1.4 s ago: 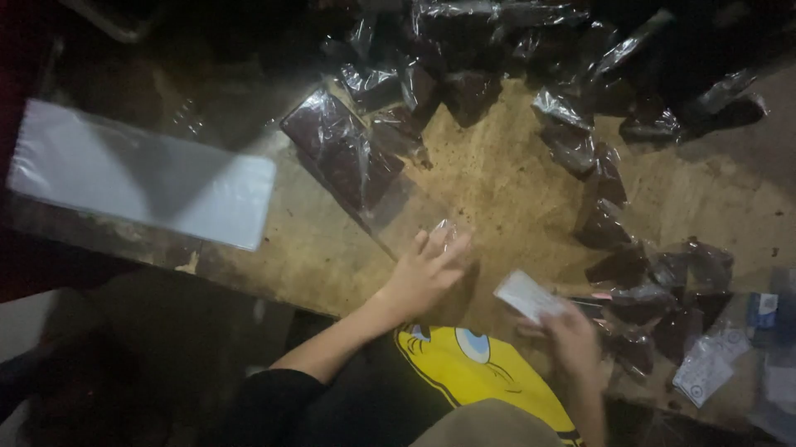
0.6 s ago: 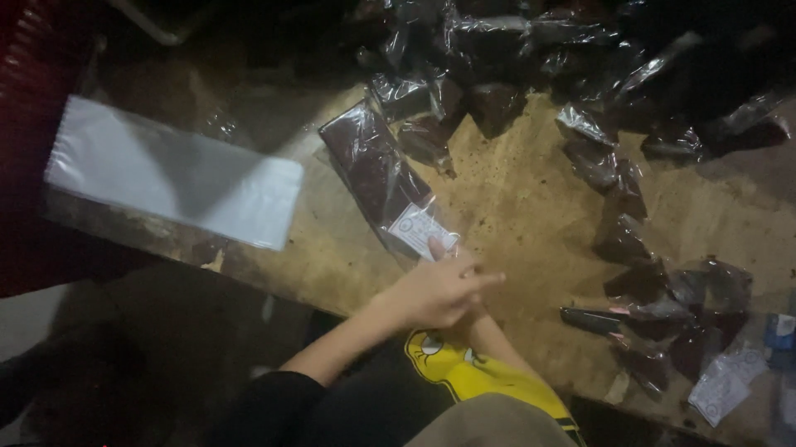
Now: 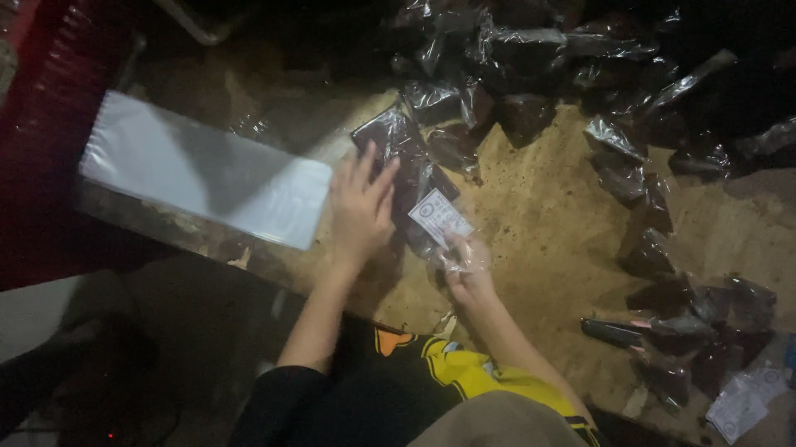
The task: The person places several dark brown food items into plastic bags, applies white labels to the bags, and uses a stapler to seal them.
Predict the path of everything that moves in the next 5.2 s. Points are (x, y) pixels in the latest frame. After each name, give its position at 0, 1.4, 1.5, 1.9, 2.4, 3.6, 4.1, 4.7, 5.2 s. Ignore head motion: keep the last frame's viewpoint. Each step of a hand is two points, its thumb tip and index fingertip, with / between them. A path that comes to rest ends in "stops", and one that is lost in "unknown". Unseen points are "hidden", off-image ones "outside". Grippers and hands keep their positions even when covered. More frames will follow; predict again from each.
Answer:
clear plastic bag of brown pieces: (408, 186) (403, 187) (406, 180) (420, 183) (413, 176) (407, 166) (412, 168) (414, 175) (408, 172)
white paper label: (439, 219) (425, 177) (420, 176) (420, 162) stops
wrapped brown wedge: hidden hidden hidden (520, 108) (575, 192) (511, 266) (469, 246) (444, 226) hidden
left hand: (392, 186)/(402, 161) (414, 197)/(400, 167) (417, 196)/(392, 159) (423, 131)/(420, 109) (436, 110)/(450, 88) (471, 237)/(468, 236) (468, 249)/(480, 234) (503, 276)/(508, 268) (461, 271)/(461, 260)
right hand: (443, 228)/(450, 236) (431, 200)/(433, 215) (448, 223)/(446, 230) (497, 118)/(515, 83) (561, 202)/(580, 182) (504, 297)/(496, 271) (479, 234)/(476, 222) (499, 246)/(493, 247) (473, 234)/(462, 236)

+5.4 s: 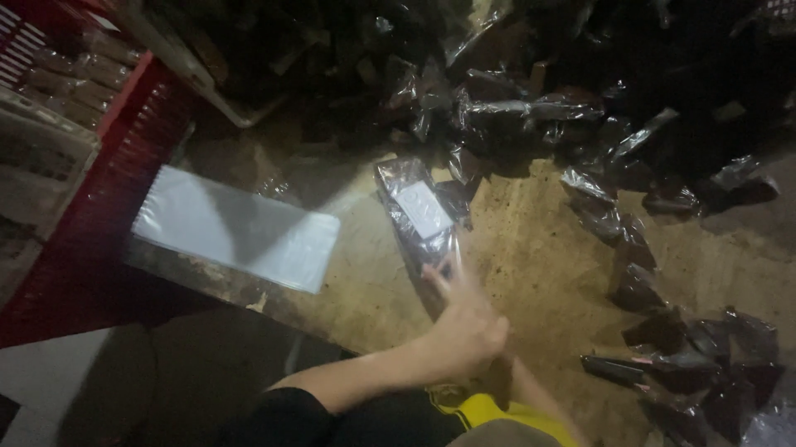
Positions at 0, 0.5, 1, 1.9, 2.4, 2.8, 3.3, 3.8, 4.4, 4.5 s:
clear plastic bag of brown pieces: (420, 223) (494, 281) (546, 311) (554, 310) (554, 302) (543, 297) (529, 278) (533, 303) (514, 310) (519, 315)
left hand: (486, 325)/(480, 339) (506, 296)/(528, 252) (525, 342)/(533, 315) (528, 305)/(519, 318) (533, 307)/(523, 301) (536, 299)/(514, 314) (544, 261)/(576, 276) (564, 299)/(568, 289) (540, 309)/(539, 310) (533, 297)/(535, 286)
right hand: (461, 271)/(451, 273) (519, 308)/(487, 280) (558, 352)/(570, 347) (600, 333)/(590, 332) (645, 321)/(645, 317) (654, 318)/(618, 315) (587, 266)/(559, 267) (564, 311)/(557, 291) (564, 319)/(566, 319) (559, 319)/(561, 309)

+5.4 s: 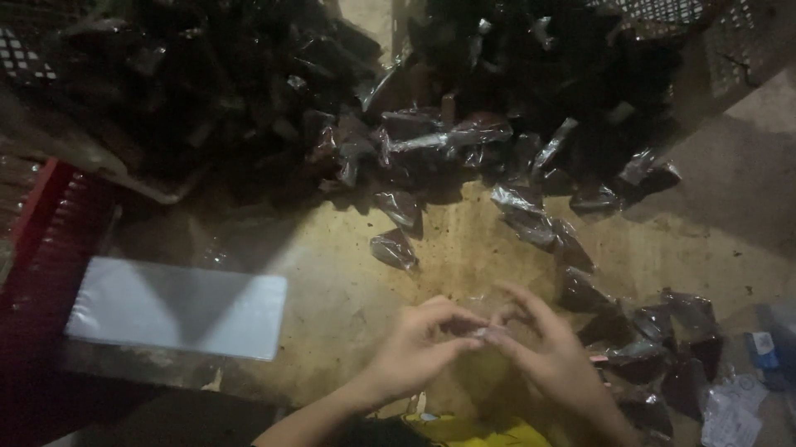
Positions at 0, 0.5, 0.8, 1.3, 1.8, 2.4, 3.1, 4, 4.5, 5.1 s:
clear plastic bag of brown pieces: (483, 329) (484, 337) (473, 332) (487, 319) (489, 323) (472, 334) (491, 345) hidden hidden hidden
black and pink stapler: hidden hidden hidden (558, 357) (520, 321) (517, 318) (523, 337) (528, 352) stops
wrapped brown wedge: hidden hidden hidden (530, 227) (530, 227) (530, 227) (530, 227) (530, 227) (515, 242) (465, 270)
wrapped brown wedge: hidden hidden hidden hidden hidden hidden hidden hidden (703, 315) (603, 325)
left hand: (480, 344)/(489, 319) (473, 334)/(486, 321) (477, 355)/(476, 331) (478, 314)/(477, 312) (491, 321)/(486, 323) (486, 337)/(476, 339) (484, 387)/(481, 323) (399, 342)/(393, 312) (390, 335)/(392, 309) (400, 344)/(400, 342)
right hand: (492, 340)/(486, 320) (492, 364)/(487, 318) (489, 338)/(484, 336) (555, 358)/(562, 351) (519, 309)/(524, 314) (508, 287)/(516, 307) (528, 331)/(524, 313) (674, 252)/(656, 247) (553, 218)/(556, 204) (634, 254)/(633, 238)

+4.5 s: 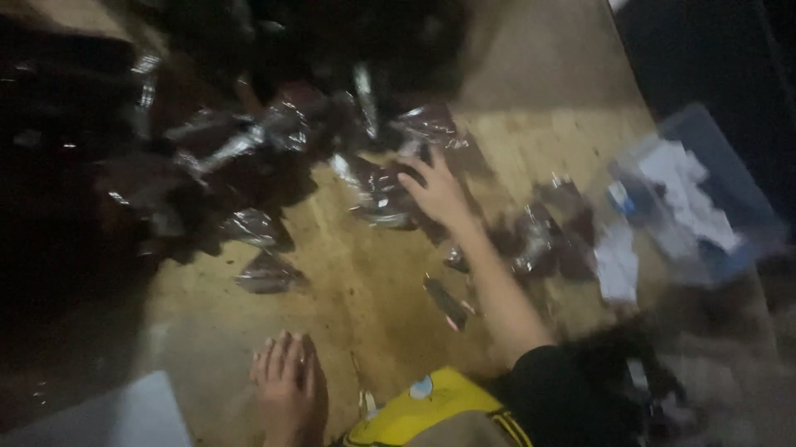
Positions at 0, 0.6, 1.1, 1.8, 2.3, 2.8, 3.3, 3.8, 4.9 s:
black and pink stapler: (446, 302) (446, 302) (464, 294) (477, 283) stops
clear plastic bag: hidden hidden hidden hidden (255, 350) (248, 369) (238, 356) (271, 352) (301, 363)
wrapped brown wedge: (269, 274) (269, 274) (269, 274) (264, 279) (297, 293) stops
wrapped brown wedge: (386, 211) (354, 262) stops
wrapped brown wedge: (353, 176) (353, 176) (353, 176) (353, 176) (330, 208) (387, 181) hidden hidden hidden
wrapped brown wedge: hidden (391, 172) (391, 172) (391, 172) (391, 172) (391, 172) (391, 172) (383, 178) (357, 364)
wrapped brown wedge: hidden (446, 261) (446, 261) (446, 261) (446, 261) (446, 261) (445, 255) (462, 222) (462, 222)
wrapped brown wedge: (566, 205) (490, 261) (484, 245) stops
left hand: (310, 362)/(298, 338) (319, 371)/(320, 367) (346, 365)/(323, 346) (352, 368)/(319, 338) (303, 384)/(297, 374) (294, 420)/(285, 374) (304, 380)/(284, 409) (302, 362)/(301, 364) (332, 367)/(328, 349)
right hand: (410, 171)/(409, 153) (491, 176)/(489, 156) (485, 309)/(475, 285) (270, 302)/(245, 278) (343, 185)/(324, 175) (392, 189)/(381, 164) (431, 275)/(434, 259) (380, 191)/(373, 166) (367, 375)/(337, 344)

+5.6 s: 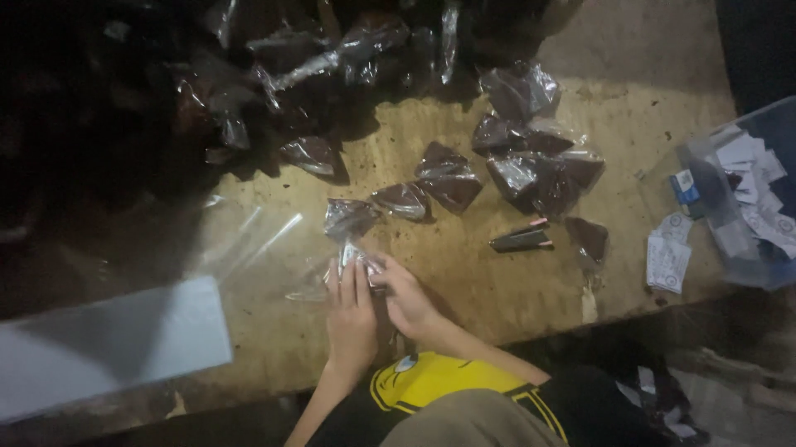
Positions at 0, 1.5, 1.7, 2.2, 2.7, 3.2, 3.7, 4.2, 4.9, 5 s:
clear plastic bag: (317, 263) (283, 267) (291, 269) (291, 268) (308, 261) (351, 247) (302, 243) stops
wrapped brown wedge: (364, 267) (357, 277) (331, 272) hidden hidden hidden hidden hidden hidden hidden
wrapped brown wedge: (517, 179) (428, 237) (436, 286) (374, 266) (357, 268) hidden hidden hidden hidden hidden
wrapped brown wedge: (507, 92) (507, 92) (507, 92) (507, 92) (507, 92) (507, 92) (507, 92) (507, 92) (514, 102) (472, 164)
wrapped brown wedge: hidden (511, 192) (511, 192) (511, 192) (511, 192) (511, 192) (511, 192) (543, 197) (529, 152) (533, 175)
left hand: (362, 299)/(354, 266) (379, 265)/(337, 232) (353, 288)/(328, 256) (359, 286)/(347, 257) (384, 293)/(378, 263) (325, 226)/(328, 240) (335, 229)/(274, 215) (372, 247)/(322, 211) (387, 247)/(339, 198) (415, 240)/(377, 189)
right hand: (371, 277)/(365, 255) (425, 265)/(447, 216) (447, 310)/(442, 267) (369, 291)/(381, 264) (365, 286)/(364, 276) (365, 261)/(373, 248) (443, 194)/(443, 184) (526, 208)/(545, 188) (500, 102)/(517, 82) (488, 139)/(500, 127)

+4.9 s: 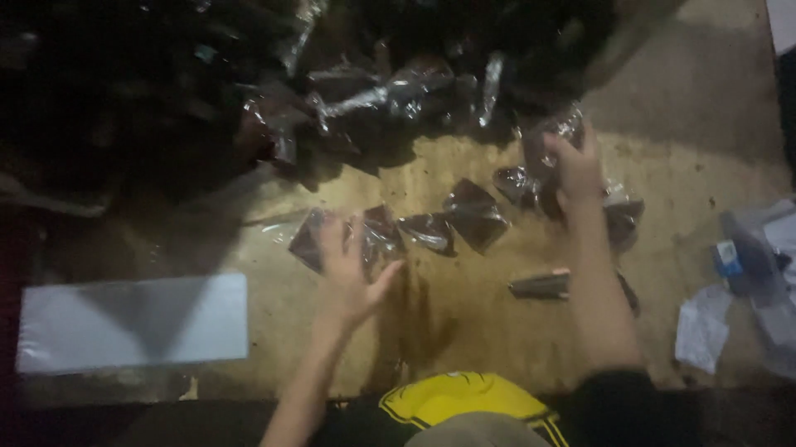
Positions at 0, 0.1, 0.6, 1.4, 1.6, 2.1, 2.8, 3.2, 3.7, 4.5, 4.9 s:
clear plastic bag: (326, 242) (325, 246) (325, 246) (323, 238) (333, 239) (349, 241) (326, 240) (319, 220) (319, 211) (326, 218) (328, 214)
wrapped brown wedge: (427, 232) (427, 232) (427, 232) (427, 232) (427, 232) (427, 232) (427, 232) (427, 232) (427, 232) (405, 313) (417, 302)
wrapped brown wedge: (547, 143) (499, 197) (405, 253) hidden hidden hidden hidden hidden hidden hidden hidden
wrapped brown wedge: (556, 192) (557, 216) (468, 264) (395, 275) (378, 272) (383, 286) hidden hidden hidden hidden hidden
wrapped brown wedge: hidden hidden hidden hidden hidden (417, 75) (417, 75) (418, 89) (406, 209) (398, 299) (413, 285)
left hand: (403, 264)/(365, 211) (429, 261)/(401, 208) (391, 256)/(395, 237) (352, 258)/(347, 233) (369, 281)/(375, 256) (356, 295)/(371, 276) (365, 298)/(325, 280) (321, 294)/(315, 255) (326, 276)/(324, 240) (373, 260)/(371, 234) (376, 260)/(379, 235)
right hand: (533, 141)/(553, 125) (517, 175)/(531, 165) (466, 269)/(463, 252) (394, 310)/(378, 284) (366, 291)/(364, 279) (387, 276)/(380, 268) (402, 115)/(410, 130) (413, 104)/(424, 93) (416, 213)/(424, 194) (406, 335)/(392, 298) (424, 328)/(422, 285)

